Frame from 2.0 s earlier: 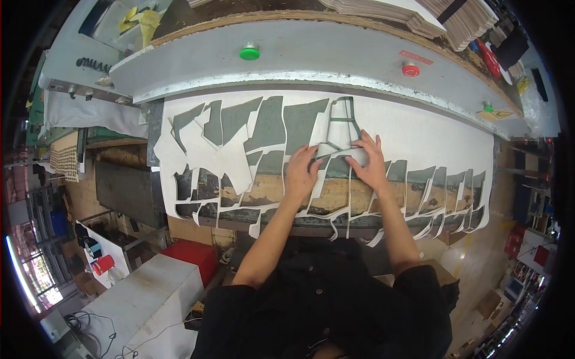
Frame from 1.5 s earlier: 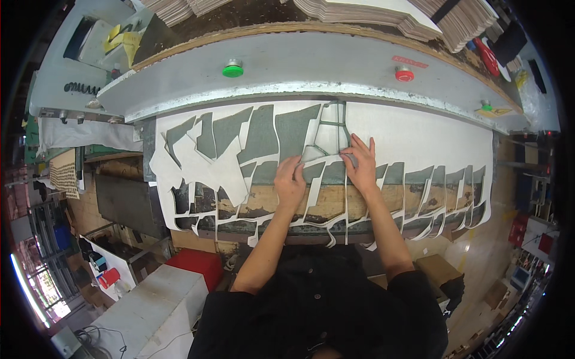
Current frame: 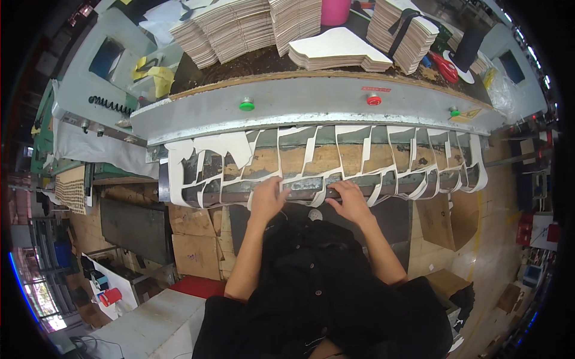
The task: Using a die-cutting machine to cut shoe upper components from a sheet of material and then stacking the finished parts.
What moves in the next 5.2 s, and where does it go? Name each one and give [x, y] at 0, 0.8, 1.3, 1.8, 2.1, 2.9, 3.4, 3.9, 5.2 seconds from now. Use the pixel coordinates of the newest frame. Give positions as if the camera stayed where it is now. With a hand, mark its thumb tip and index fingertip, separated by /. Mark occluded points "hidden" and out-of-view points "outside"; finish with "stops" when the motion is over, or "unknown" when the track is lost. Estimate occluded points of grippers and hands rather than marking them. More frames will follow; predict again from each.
green metal cutting die: hidden [316, 129] [317, 144] [349, 188] [354, 185] [347, 150] [349, 149] [347, 147] hidden
large white sheet with cutouts: [319, 157] [313, 163] [317, 174] [317, 174] [317, 174] [317, 174] [317, 174] [327, 174] [326, 157]
worn sliding cutting table: [319, 161] [311, 171] [320, 208] [320, 208] [320, 208] [320, 208] [320, 208] [326, 206] [326, 155]
white cut shoe piece: hidden hidden [307, 135] [339, 169] [292, 180] [271, 169] stops
left hand: [286, 186]/[278, 177] [293, 207]/[285, 198] [314, 193]/[294, 168] [340, 198]/[332, 184] [262, 174]/[258, 177] [342, 192]/[335, 174] [340, 192]/[335, 174] [340, 189]/[335, 171] [295, 195]/[278, 177]
right hand: [328, 201]/[331, 189] [333, 210]/[334, 196] [312, 169]/[310, 152] [355, 182]/[337, 188] [370, 168]/[358, 164] [344, 176]/[354, 153] [344, 176]/[354, 152] [343, 174]/[354, 149] [337, 202]/[343, 189]

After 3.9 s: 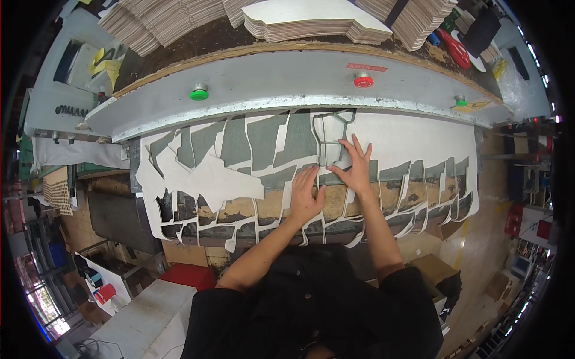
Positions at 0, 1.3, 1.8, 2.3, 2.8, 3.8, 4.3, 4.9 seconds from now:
green metal cutting die: [332, 138] hidden [328, 129] [361, 158] [311, 238] [359, 141] stops
large white sheet with cutouts: [310, 166] [310, 146] [307, 152] [305, 168] stops
worn sliding cutting table: [310, 199] [310, 142] [305, 175] [306, 202] stops
white cut shoe piece: hidden hidden hidden [350, 153] [264, 203] [222, 187] stops
left hand: [323, 187]/[317, 166] [270, 197]/[250, 177] [266, 204]/[256, 207] [259, 219]/[256, 222] [260, 193]/[260, 190] [334, 170]/[333, 161] [341, 188]/[335, 170] [343, 188]/[336, 171]
right hand: [328, 169]/[340, 140] [320, 201]/[327, 187] [322, 185]/[333, 168] [355, 172]/[360, 148] [307, 262]/[311, 237] [367, 158]/[371, 154] stops

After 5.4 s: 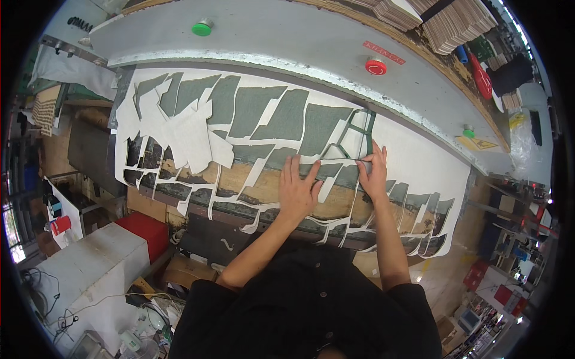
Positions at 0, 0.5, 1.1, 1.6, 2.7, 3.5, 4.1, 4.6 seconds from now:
green metal cutting die: [351, 138] [351, 139] [353, 135] [358, 130] [358, 130] [358, 130] [393, 177] [362, 215]
large white sheet with cutouts: [285, 151] [285, 151] [288, 147] [297, 138] [311, 131] [298, 136] [294, 154] [294, 154]
worn sliding cutting table: [274, 187] [274, 187] [280, 181] [291, 153] [310, 139] [290, 160] [283, 190] [283, 190]
white cut shoe piece: hidden hidden hidden hidden hidden hidden [383, 167] [322, 203]
left hand: [320, 181]/[319, 160] [320, 181]/[318, 160] [321, 179]/[320, 159] [308, 234]/[307, 219] [316, 229]/[319, 218] [335, 193]/[326, 163] [324, 184]/[315, 155] [300, 164]/[296, 170]

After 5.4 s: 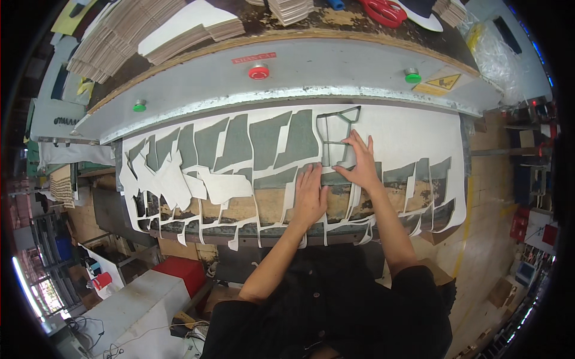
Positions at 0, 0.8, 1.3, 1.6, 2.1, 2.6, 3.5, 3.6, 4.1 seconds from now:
green metal cutting die: [338, 137] [337, 140] [338, 137] [342, 137] [342, 137] [342, 137] [342, 137] [336, 134] [365, 196]
large white sheet with cutouts: [283, 169] [283, 169] [288, 172] [289, 152] [284, 141] [270, 139] [277, 156] [270, 157] [285, 163]
worn sliding cutting table: [280, 204] [280, 204] [287, 207] [289, 182] [282, 151] [269, 144] [269, 178] [270, 186] [287, 198]
left hand: [324, 188]/[319, 166] [324, 189]/[322, 172] [325, 189]/[324, 180] [312, 196]/[309, 186] [299, 214]/[297, 208] [307, 207]/[303, 201] [307, 212]/[299, 217] [296, 219]/[291, 227] [323, 227]/[310, 202]
right hand: [335, 167]/[344, 141] [336, 170]/[344, 144] [336, 167]/[344, 138] [365, 147]/[374, 151] [405, 114]/[411, 132] [339, 215]/[348, 199] [349, 150]/[363, 136] [326, 151]/[340, 128] [358, 209]/[372, 185]

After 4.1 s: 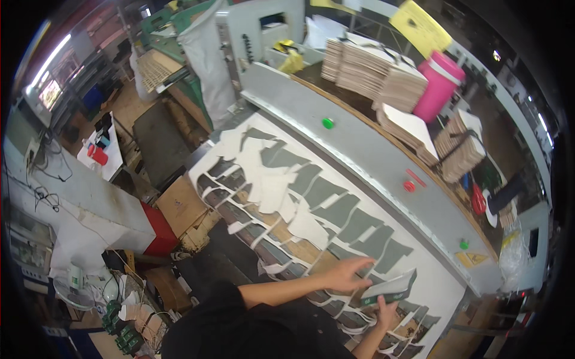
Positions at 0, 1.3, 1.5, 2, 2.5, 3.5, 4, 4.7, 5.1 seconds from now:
green metal cutting die: [389, 290] [410, 256] [408, 255] [408, 255] [408, 255] [408, 256] [407, 256] [419, 242] [419, 242]
large white sheet with cutouts: [323, 229] [323, 229] [323, 229] [323, 229] [323, 229] [323, 229] [323, 229] [348, 232] [360, 227]
worn sliding cutting table: [301, 251] [301, 251] [301, 251] [301, 251] [301, 251] [301, 251] [301, 251] [334, 249] [358, 232]
white cut shoe piece: [388, 285] [298, 183] stops
left hand: [369, 282]/[373, 260] [349, 242]/[349, 225] [381, 262]/[387, 247] [385, 264]/[387, 258] [380, 280]/[386, 265] [382, 280]/[388, 264] [380, 280]/[386, 265] [380, 269]/[383, 258] [380, 270]/[382, 258]
right hand: [377, 296]/[393, 288] [407, 281]/[411, 270] [400, 274]/[406, 272] [402, 273]/[409, 273] [404, 272]/[410, 272] [405, 273]/[411, 273] [404, 274]/[410, 274] [428, 256]/[430, 262] [428, 251]/[428, 256]

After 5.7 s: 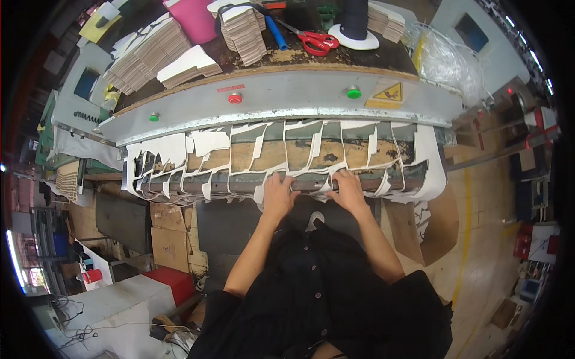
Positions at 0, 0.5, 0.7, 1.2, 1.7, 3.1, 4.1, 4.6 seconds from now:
green metal cutting die: [322, 130] [322, 130] [325, 134] [361, 158] [337, 187] [350, 146] [351, 146] [352, 141]
worn sliding cutting table: [283, 154] [276, 169] [271, 181] [285, 184] [285, 184] [285, 184] [285, 184] [279, 184]
white cut shoe piece: hidden hidden hidden [345, 152] [311, 196] [253, 181] stops
left hand: [297, 192]/[293, 179] [301, 195]/[288, 178] [304, 178]/[287, 158] [310, 189]/[299, 168] [303, 182]/[299, 191] [345, 196]/[341, 172] [346, 195]/[342, 172] [330, 195]/[328, 178]
right hand: [328, 195]/[333, 181] [336, 203]/[336, 190] [321, 166]/[323, 156] [363, 148]/[357, 141] [343, 173]/[329, 171] [346, 170]/[356, 147] [350, 170]/[358, 148] [351, 168]/[362, 144]

